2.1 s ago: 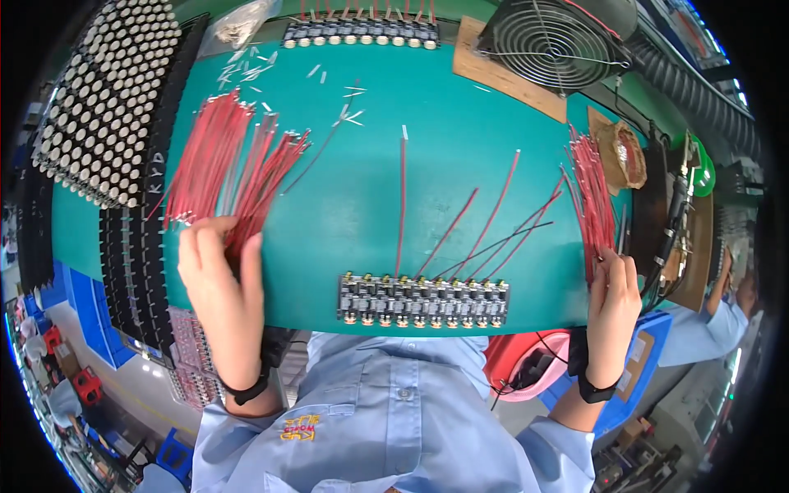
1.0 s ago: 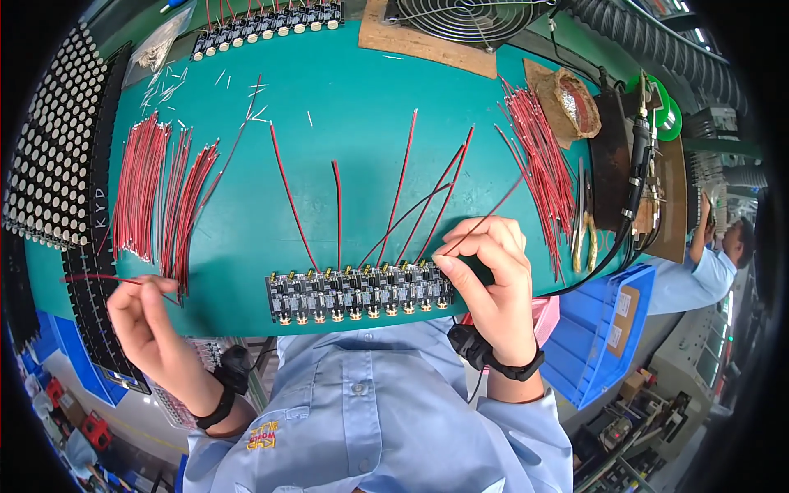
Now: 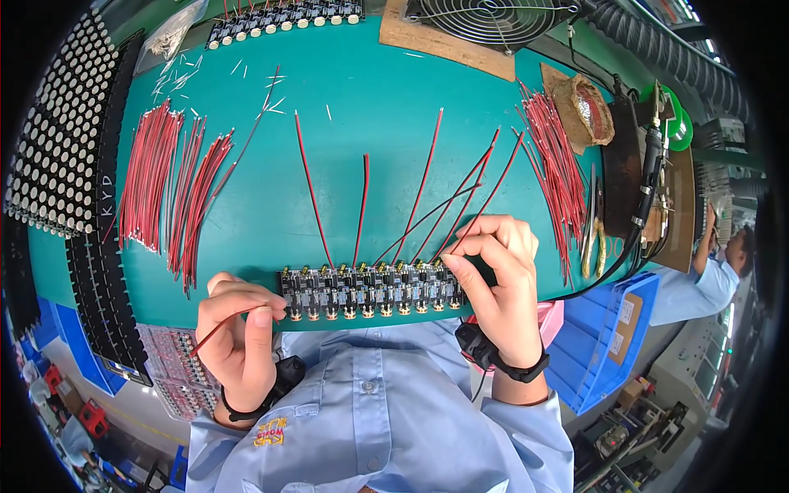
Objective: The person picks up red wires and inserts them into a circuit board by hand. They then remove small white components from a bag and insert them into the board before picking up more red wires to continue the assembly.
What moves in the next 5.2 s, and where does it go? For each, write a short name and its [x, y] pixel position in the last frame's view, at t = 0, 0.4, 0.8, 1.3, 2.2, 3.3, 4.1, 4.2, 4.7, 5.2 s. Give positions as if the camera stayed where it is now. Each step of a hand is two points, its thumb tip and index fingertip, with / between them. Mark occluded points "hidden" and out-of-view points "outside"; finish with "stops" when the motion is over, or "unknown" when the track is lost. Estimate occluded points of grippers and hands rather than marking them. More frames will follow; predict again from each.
red wire: [488, 198] [492, 198] [488, 202] [497, 228] [500, 209] stops
red wire: [226, 320] [227, 318] [228, 323] [240, 286] [180, 341] [319, 254] [338, 244] [338, 244] [331, 306] [293, 218]
red wire: hidden hidden hidden hidden [565, 213] [593, 240] [590, 241] [590, 241] [585, 240] [567, 260]
left hand: [264, 307]/[257, 300] [264, 303]/[257, 296] [264, 305]/[259, 295] [240, 279]/[237, 277] [214, 290]/[210, 285] [310, 262]/[305, 256] [313, 263]/[310, 253] [312, 264]/[310, 253] [312, 272]/[311, 263] [301, 269]/[296, 240]
right hand: [447, 263]/[457, 255] [449, 262]/[460, 257] [449, 263]/[460, 258] [462, 268]/[469, 255] [573, 242]/[575, 227] [542, 245]/[542, 239] [536, 243]/[537, 244] [535, 243]/[537, 244] [536, 244]/[537, 241] [514, 253]/[516, 250]

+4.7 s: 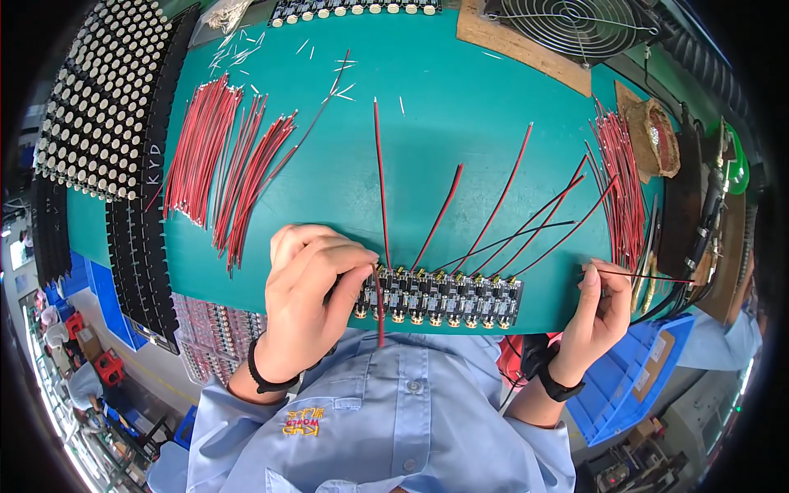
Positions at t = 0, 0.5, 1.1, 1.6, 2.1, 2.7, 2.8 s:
red wire: [380, 306] [358, 212] [427, 329] stops
red wire: [639, 275] [618, 293] [592, 277] [587, 274] [578, 279] [584, 256] [583, 255]
red wire: hidden hidden hidden hidden [170, 241] [232, 232] [235, 236]
left hand: [365, 268]/[367, 260] [354, 264]/[353, 234] [241, 233]/[231, 223] [223, 231]/[224, 230] [195, 258]/[204, 242] [265, 261]/[259, 259] [267, 260]/[261, 258]
right hand: [591, 271]/[592, 268] [568, 277]/[572, 274] [531, 281]/[535, 275] [528, 281]/[530, 274] [524, 283]/[528, 274] [535, 285]/[548, 266] [539, 284]/[553, 266]

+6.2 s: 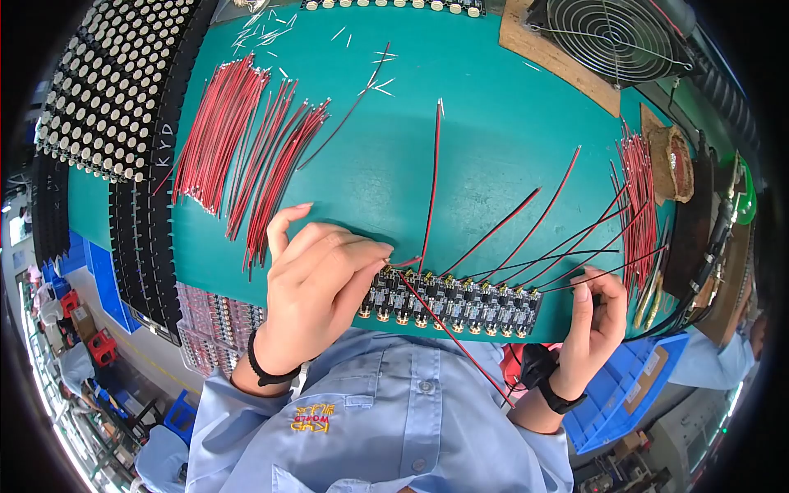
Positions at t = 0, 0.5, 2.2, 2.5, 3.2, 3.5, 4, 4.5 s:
red wire: [404, 263] [409, 252] [376, 277] [374, 269] [373, 275] [372, 277] [362, 266] [343, 211]

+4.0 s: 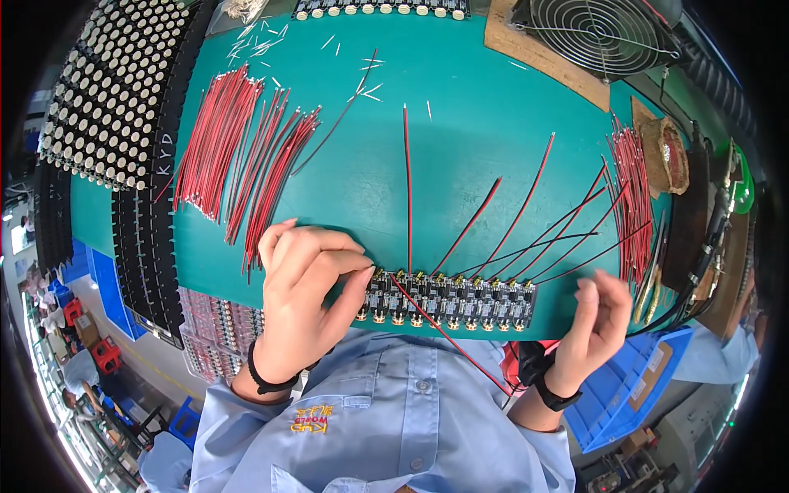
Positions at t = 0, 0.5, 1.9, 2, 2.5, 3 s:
red wire: [448, 336] [448, 336] [372, 187] [365, 222] [378, 215] hidden
red wire: [356, 267] [383, 194] stops
left hand: [359, 273]/[360, 268] [359, 294]/[350, 286] [383, 266]/[336, 206] [382, 272]/[337, 212] [369, 269]/[328, 213] [258, 251]/[220, 228]
right hand: [581, 287]/[588, 278] [488, 335]/[497, 325] [483, 328]/[490, 320] [478, 331]/[489, 322] [472, 330]/[490, 324] [488, 303]/[500, 299]

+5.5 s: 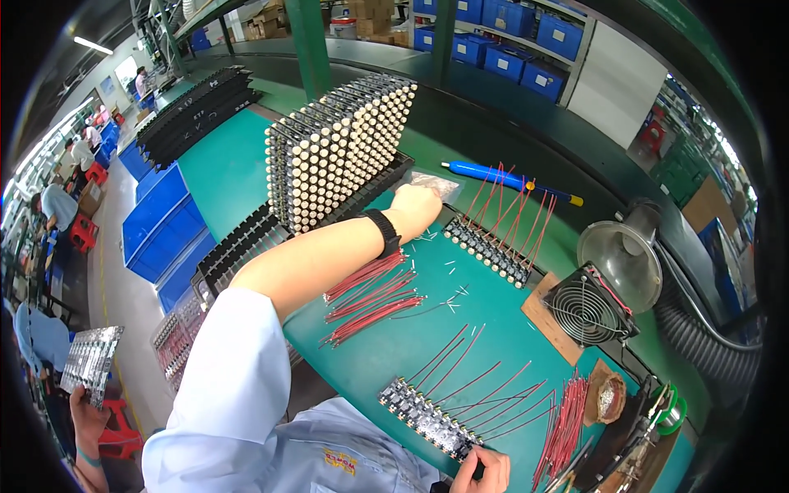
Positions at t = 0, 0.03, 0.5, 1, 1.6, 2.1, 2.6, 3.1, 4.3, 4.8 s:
small white stick: hidden hidden hidden [437, 223] [452, 270] [455, 283] [451, 269] [427, 307] [401, 423] hidden
left hand: [425, 203]/[424, 204] [426, 203]/[424, 204] [416, 204]/[416, 200] [426, 225]/[424, 219] [445, 272]/[444, 268] [445, 286]/[442, 279] [444, 276]/[443, 269] [418, 321]/[414, 318] [393, 425]/[398, 431] [387, 434]/[394, 433]
right hand: [476, 453]/[477, 451] [476, 453]/[477, 451] [473, 451]/[477, 449] [468, 450]/[475, 446] [470, 450]/[474, 449] [472, 448]/[477, 447] [477, 447]/[480, 446] [475, 451]/[482, 448] [388, 435]/[404, 410] [389, 436]/[401, 415]

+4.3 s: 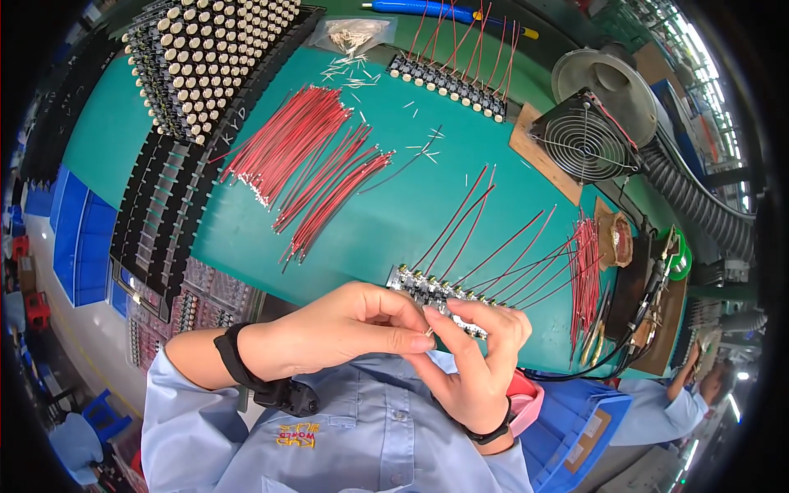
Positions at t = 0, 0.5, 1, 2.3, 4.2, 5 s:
small white stick: [429, 332] hidden hidden hidden [394, 320] [396, 311]
left hand: [424, 340]/[428, 343] [418, 351]/[423, 347] [454, 344]/[452, 336] [383, 366]/[383, 360] [381, 326]/[378, 313] [381, 310]/[379, 298]
right hand: [414, 349]/[429, 314] [417, 350]/[425, 322] [454, 346]/[462, 316] [390, 376]/[410, 373] [393, 329]/[404, 316] [397, 319]/[406, 313]

